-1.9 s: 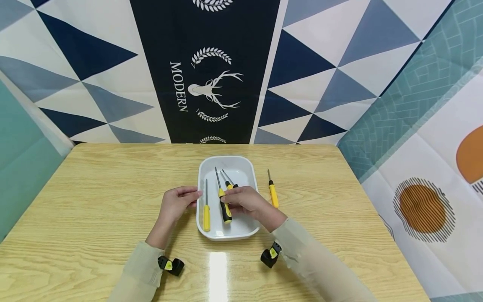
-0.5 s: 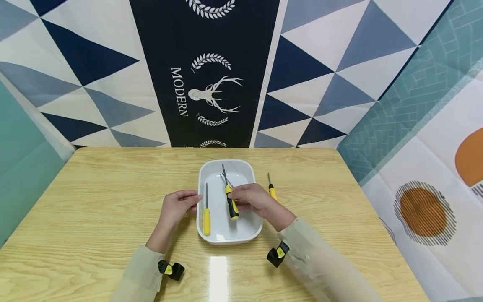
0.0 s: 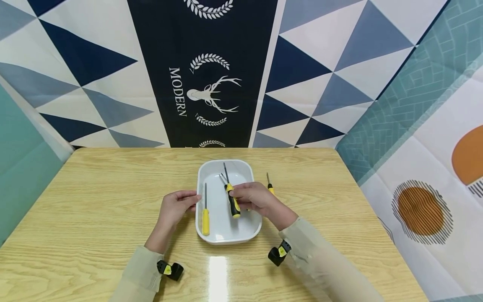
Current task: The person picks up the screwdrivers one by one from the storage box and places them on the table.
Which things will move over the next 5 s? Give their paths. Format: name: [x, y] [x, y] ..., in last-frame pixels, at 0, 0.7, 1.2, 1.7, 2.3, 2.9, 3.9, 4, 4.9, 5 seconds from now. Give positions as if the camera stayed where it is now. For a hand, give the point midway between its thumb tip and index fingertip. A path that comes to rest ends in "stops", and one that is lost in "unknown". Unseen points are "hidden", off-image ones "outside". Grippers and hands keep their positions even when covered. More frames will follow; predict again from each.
black and yellow screwdriver: [231, 194] [233, 191] [237, 190] [240, 189] [243, 188] [248, 187] [258, 185] [259, 185] [267, 184] [268, 185]
right hand: [238, 193] [241, 191] [244, 189] [248, 188] [251, 186] [256, 185] [266, 184] [268, 183] [276, 183] [276, 184]

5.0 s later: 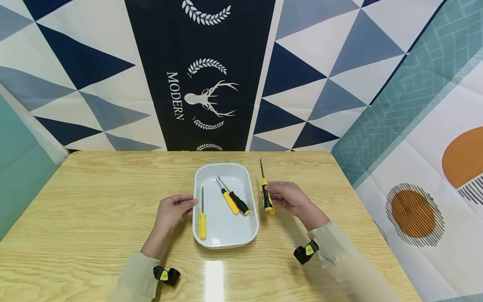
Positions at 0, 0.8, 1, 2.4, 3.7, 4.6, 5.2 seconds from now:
black and yellow screwdriver: [265, 188] [271, 189] [272, 189] [281, 195] stops
right hand: [273, 187] [279, 188] [280, 189] [288, 194] [289, 194] [287, 193] [285, 194]

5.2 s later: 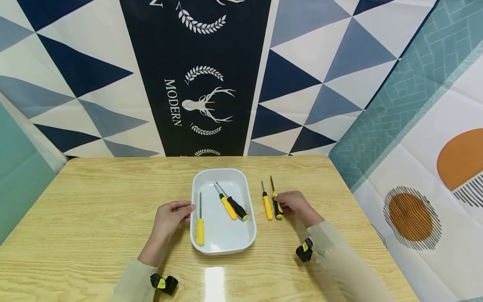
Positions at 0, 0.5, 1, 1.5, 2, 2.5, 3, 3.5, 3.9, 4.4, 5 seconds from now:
right hand: [283, 198] [283, 198] [282, 198] [283, 198] [282, 197] [287, 195] [287, 194] [280, 194] [270, 194] [260, 196] [248, 200]

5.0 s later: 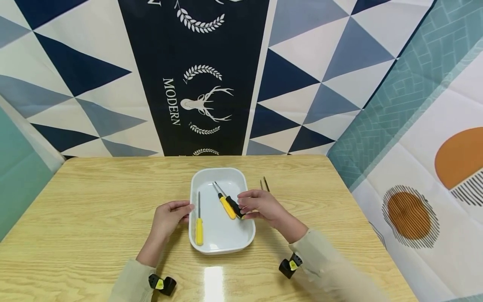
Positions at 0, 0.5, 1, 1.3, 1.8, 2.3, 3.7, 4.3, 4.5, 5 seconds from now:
right hand: [247, 199] [237, 203] [229, 206] [226, 209] [219, 212] [215, 215] [210, 219] [205, 225] stops

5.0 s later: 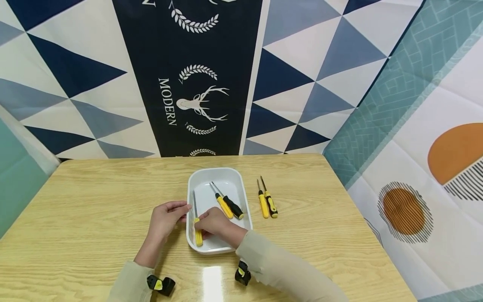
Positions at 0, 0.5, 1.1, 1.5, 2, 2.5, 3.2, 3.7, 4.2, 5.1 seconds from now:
long yellow-handled screwdriver: [196, 220] [204, 212] [205, 210] [208, 208] [212, 207] [214, 203] [219, 197] [223, 195] [227, 192] [234, 189]
right hand: [204, 226] [210, 219] [212, 215] [216, 213] [219, 211] [221, 209] [227, 203] [231, 200] [235, 197] [242, 193]

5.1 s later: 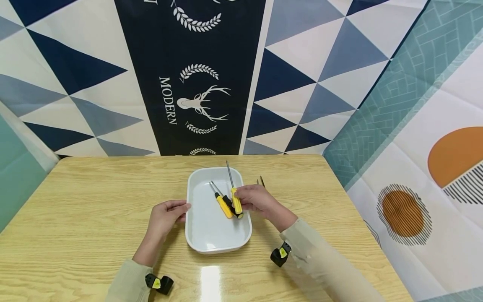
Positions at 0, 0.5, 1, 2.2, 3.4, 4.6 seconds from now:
long yellow-handled screwdriver: [234, 190] [238, 189] [240, 189] [244, 189] [253, 187] [264, 188]
right hand: [242, 194] [246, 193] [248, 192] [253, 193] [262, 191] [273, 192]

